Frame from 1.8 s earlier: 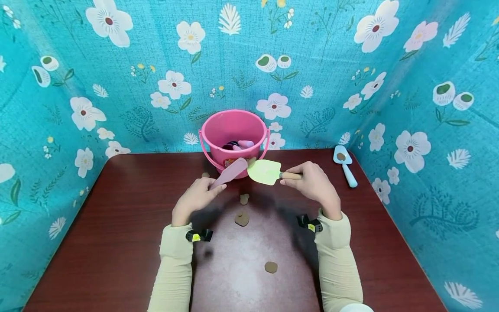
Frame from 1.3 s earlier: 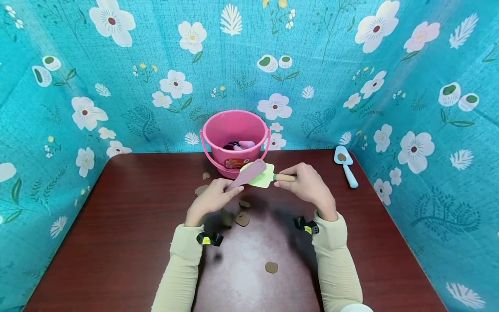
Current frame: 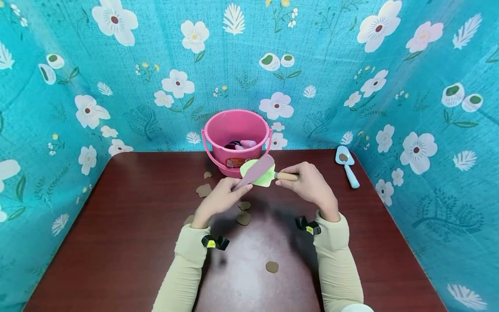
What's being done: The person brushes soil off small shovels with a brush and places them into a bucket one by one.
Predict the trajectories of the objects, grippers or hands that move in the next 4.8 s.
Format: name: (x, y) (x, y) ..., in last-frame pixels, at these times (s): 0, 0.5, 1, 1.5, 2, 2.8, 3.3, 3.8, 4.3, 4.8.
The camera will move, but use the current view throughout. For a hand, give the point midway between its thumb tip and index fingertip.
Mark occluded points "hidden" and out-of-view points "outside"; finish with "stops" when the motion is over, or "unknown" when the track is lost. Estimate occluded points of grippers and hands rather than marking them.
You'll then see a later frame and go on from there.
mauve brush: (256, 171) (248, 173) (233, 167) (256, 174) (231, 166) (235, 167) (256, 174) (229, 163) (257, 173) (239, 168)
left hand: (249, 193) (244, 193) (230, 188) (248, 194) (228, 186) (232, 188) (247, 195) (227, 185) (248, 195) (235, 189)

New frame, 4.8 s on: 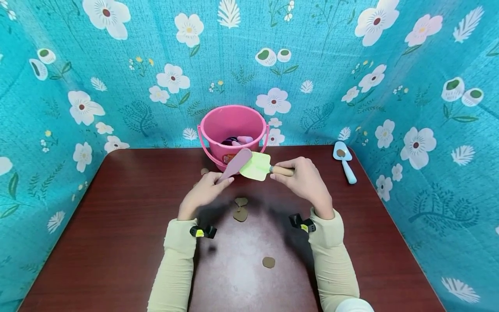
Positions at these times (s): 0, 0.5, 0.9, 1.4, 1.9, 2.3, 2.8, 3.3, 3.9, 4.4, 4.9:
mauve brush: (235, 165) (239, 163) (250, 169) (235, 165) (224, 161) (217, 157) (214, 155) (212, 155) (245, 163) (246, 166) (232, 159)
green shovel with wooden handle: (267, 168) (263, 169) (264, 168) (267, 167) (270, 166) (264, 170) (263, 159) (263, 158) (262, 163) (263, 168) (264, 167)
left hand: (231, 186) (233, 187) (243, 192) (230, 187) (221, 183) (219, 179) (217, 177) (217, 175) (240, 185) (240, 187) (229, 180)

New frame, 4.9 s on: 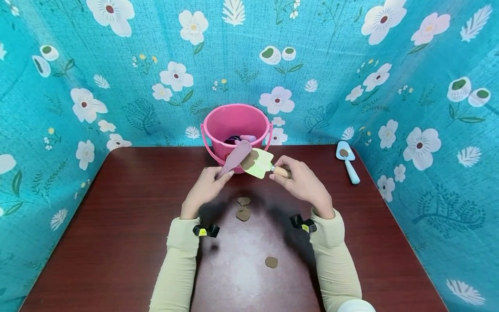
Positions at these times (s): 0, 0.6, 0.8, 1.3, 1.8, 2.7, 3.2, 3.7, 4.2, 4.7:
mauve brush: (235, 158) (245, 161) (243, 160) (228, 154) (256, 165) (234, 156) (236, 155) (246, 159) (230, 156) (239, 157)
left hand: (232, 179) (242, 181) (239, 180) (228, 174) (249, 185) (233, 177) (235, 177) (242, 181) (230, 176) (238, 179)

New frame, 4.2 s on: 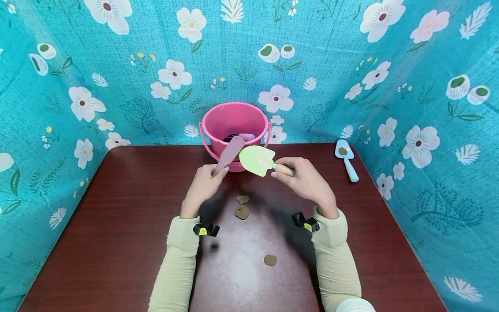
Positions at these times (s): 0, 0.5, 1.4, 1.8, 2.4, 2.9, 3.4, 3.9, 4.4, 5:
mauve brush: (229, 154) (238, 155) (235, 155) (257, 165) (235, 156) (253, 162) (244, 158) (253, 163) (244, 158) (239, 158)
left hand: (229, 175) (236, 178) (234, 178) (253, 187) (233, 177) (250, 184) (241, 181) (249, 185) (240, 180) (238, 178)

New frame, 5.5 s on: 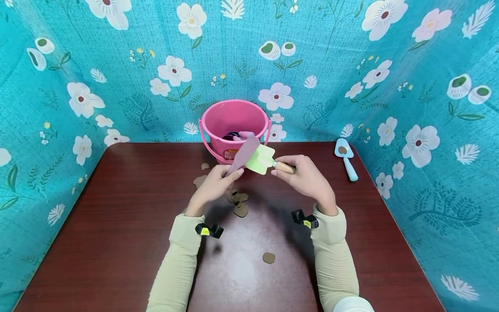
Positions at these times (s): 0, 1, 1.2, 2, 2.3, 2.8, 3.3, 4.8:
mauve brush: (242, 154) (243, 153) (256, 161) (236, 150) (245, 156) (228, 150) (237, 152) (209, 144)
green shovel with wooden handle: (270, 163) (270, 163) (269, 163) (271, 162) (268, 163) (269, 162) (267, 163) (227, 128)
left hand: (242, 179) (240, 177) (251, 182) (235, 175) (241, 179) (229, 173) (234, 177) (214, 166)
right hand: (277, 170) (277, 171) (276, 172) (278, 170) (276, 171) (277, 170) (275, 171) (232, 132)

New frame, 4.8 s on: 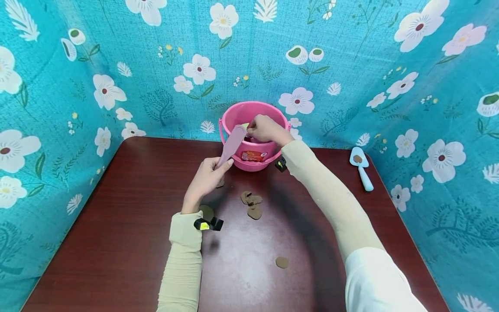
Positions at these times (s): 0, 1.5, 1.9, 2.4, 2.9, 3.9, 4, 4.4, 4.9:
mauve brush: (231, 145) (233, 146) (238, 147) (243, 149) (243, 150) (262, 157) (266, 159) (274, 167) (266, 165)
green shovel with wooden handle: (248, 129) (255, 141) stops
light blue shovel: (361, 168) (361, 168) (361, 168) (365, 170) (364, 170) (301, 173) (295, 172) (286, 167) (286, 170)
left hand: (234, 167) (236, 169) (240, 170) (243, 173) (244, 172) (256, 180) (260, 182) (267, 189) (259, 185)
right hand: (251, 133) (280, 129) (346, 141) (366, 177) (368, 182) (308, 178) (302, 178) (293, 175) (292, 176)

